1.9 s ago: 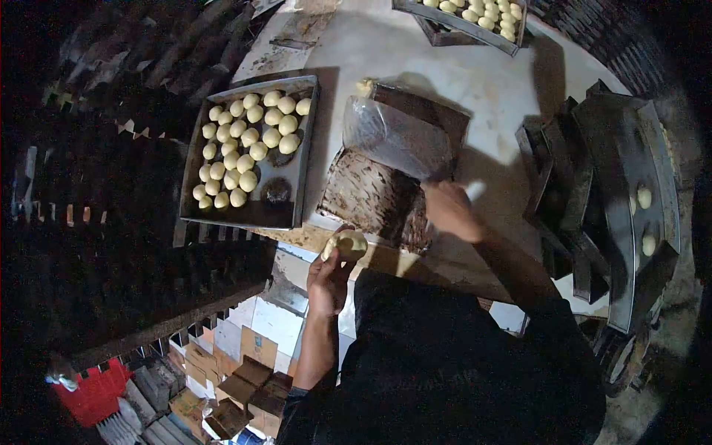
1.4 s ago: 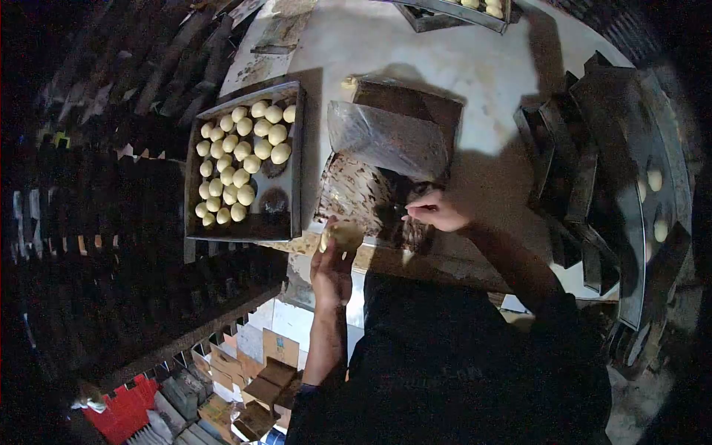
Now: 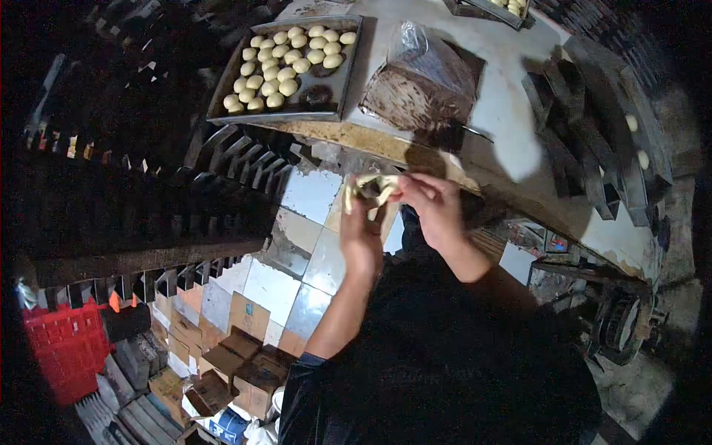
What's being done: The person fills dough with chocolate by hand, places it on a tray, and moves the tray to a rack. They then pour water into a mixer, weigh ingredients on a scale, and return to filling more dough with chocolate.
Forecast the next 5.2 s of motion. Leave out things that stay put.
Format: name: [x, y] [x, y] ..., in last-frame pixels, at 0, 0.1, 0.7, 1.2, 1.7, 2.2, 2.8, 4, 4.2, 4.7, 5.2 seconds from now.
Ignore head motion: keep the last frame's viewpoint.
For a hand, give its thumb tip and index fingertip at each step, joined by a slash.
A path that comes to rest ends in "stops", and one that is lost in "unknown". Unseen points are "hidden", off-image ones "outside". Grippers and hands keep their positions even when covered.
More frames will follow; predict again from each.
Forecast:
pale dough ball: [370, 189] [359, 200] [461, 232] [627, 182] [663, 182] [654, 140] [614, 81] stops
pale dough ball: [333, 61] [333, 61] [333, 61] [333, 61] [333, 61] [333, 61] [333, 61] [562, 127] [567, 160] [420, 204] [401, 120]
dark spoon: [467, 129] [467, 129] [467, 129] [467, 129] [467, 129] [467, 129] [467, 129] [467, 129] [467, 129] [467, 129] [456, 114]
left hand: [358, 197]/[361, 175] [386, 222]/[353, 187] [483, 246]/[480, 214] [640, 177]/[633, 175] [681, 185]/[675, 173] [652, 175]/[651, 152] [470, 111]/[465, 102] [573, 134]/[556, 105] [578, 157]/[561, 125] [407, 194]/[423, 193] [391, 118]/[401, 117]
right hand: [403, 181]/[399, 175] [380, 212]/[382, 197] [484, 250]/[496, 216] [634, 185]/[634, 168] [663, 191]/[661, 174] [658, 142]/[655, 126] [637, 108]/[638, 94] [587, 137]/[585, 112] [568, 150]/[565, 135] [430, 162]/[423, 162] [462, 122]/[460, 118]

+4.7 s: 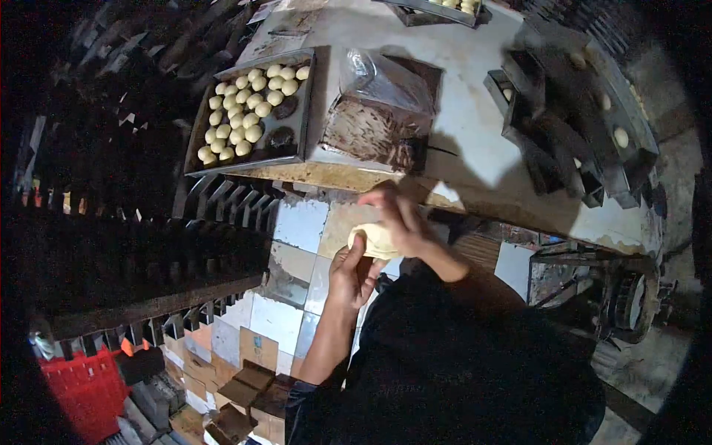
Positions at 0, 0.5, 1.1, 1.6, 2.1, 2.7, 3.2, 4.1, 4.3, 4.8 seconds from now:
pale dough ball: [375, 240] [349, 156] [369, 118] [395, 123] [364, 122] [295, 279] [429, 267] [632, 151] [624, 129] [612, 99]
dark spoon: [434, 148] [415, 132] [421, 125] [416, 122] [425, 133] [435, 145] stops
left hand: [359, 234]/[376, 230] [336, 160]/[349, 155] [359, 119]/[362, 115] [375, 119]/[387, 121] [344, 126]/[356, 119] [305, 296]/[300, 240] [448, 295]/[424, 231] [640, 151]/[640, 145] [643, 167]/[642, 148] [600, 111]/[592, 86]
right hand: [377, 199]/[374, 198] [420, 142]/[419, 138] [426, 130]/[425, 120] [424, 129]/[416, 115] [415, 134]/[414, 126] [319, 271]/[315, 250] [439, 289]/[451, 255] [656, 167]/[659, 151] [650, 154]/[649, 144] [611, 102]/[610, 88]

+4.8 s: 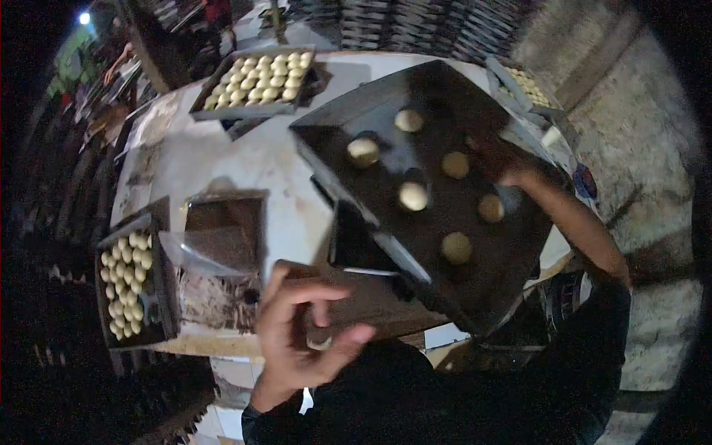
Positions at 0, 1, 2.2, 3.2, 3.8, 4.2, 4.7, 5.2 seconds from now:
pale dough ball: hidden [155, 293] [211, 425] [185, 329] [198, 319] [179, 360] outside outside
dark spoon: [254, 296] [254, 296] [254, 296] [243, 290] [256, 298] [269, 306] stops
left hand: [359, 321]/[334, 291] [163, 301]/[150, 289] [205, 426]/[215, 415] [177, 333]/[183, 322] [182, 324]/[191, 313] [171, 366]/[174, 349] outside outside
right hand: [474, 155]/[471, 130] [277, 333]/[271, 315] [197, 413]/[199, 406] [244, 303]/[250, 301] [259, 307]/[251, 299] [190, 353]/[189, 347] outside outside

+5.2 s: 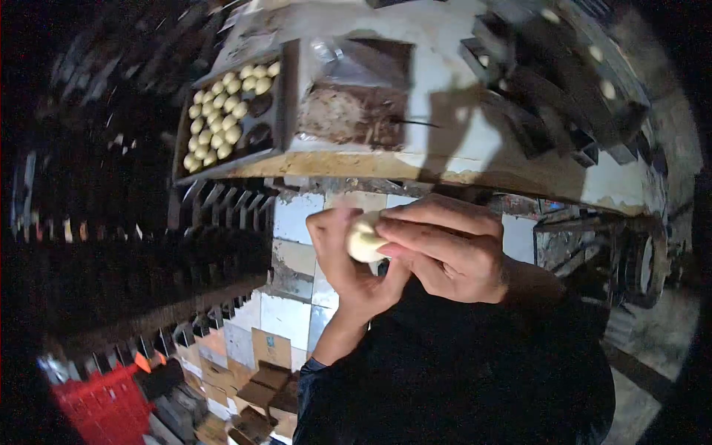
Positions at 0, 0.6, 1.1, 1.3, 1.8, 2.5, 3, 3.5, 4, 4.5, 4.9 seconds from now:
pale dough ball: [366, 239] [605, 77] [618, 85] stops
pale dough ball: [263, 86] [263, 86] hidden hidden hidden [261, 85] [448, 57] [481, 88] [315, 221] [307, 152] [313, 112]
dark spoon: [414, 122] [414, 122] [414, 122] [414, 122] [414, 122] [414, 122] [414, 122] [414, 122] [414, 122] [387, 106] [377, 115]
left hand: [404, 249]/[360, 203] [627, 102]/[590, 35] [638, 101]/[628, 85] [629, 117]/[625, 104] [607, 70]/[593, 39] [265, 89]/[258, 96] [446, 63]/[408, 13] [485, 99]/[448, 64] [315, 219]/[331, 211] [298, 157]/[311, 152] [303, 118]/[312, 120]
right hand: [389, 257]/[387, 226] [607, 114]/[616, 95] [645, 103]/[641, 89] [638, 103]/[637, 90] [614, 86]/[616, 75] [571, 34]/[564, 24] [456, 74]/[447, 60] [481, 85]/[468, 73] [308, 195]/[304, 187] [402, 125]/[400, 113] [381, 118]/[383, 114]

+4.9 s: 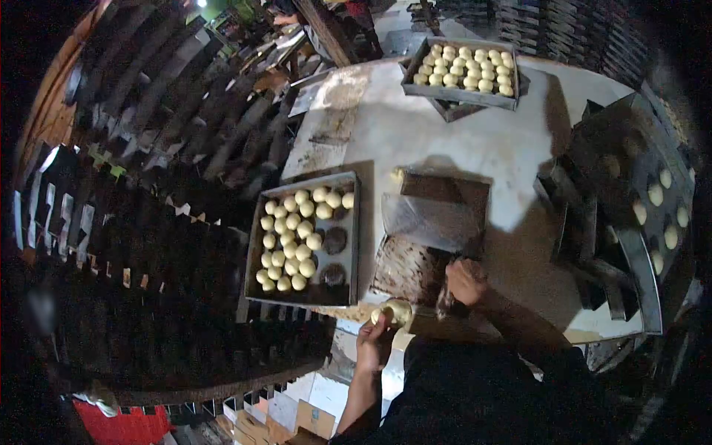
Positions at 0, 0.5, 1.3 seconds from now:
pale dough ball: [390, 315] [417, 279] [351, 347]
dark spoon: [449, 273] [443, 270] [458, 342]
left hand: [381, 316]/[389, 315] [396, 278]/[411, 271] [328, 353]/[345, 334]
right hand: [453, 278]/[455, 271] [457, 280]/[451, 270] [401, 349]/[383, 346]

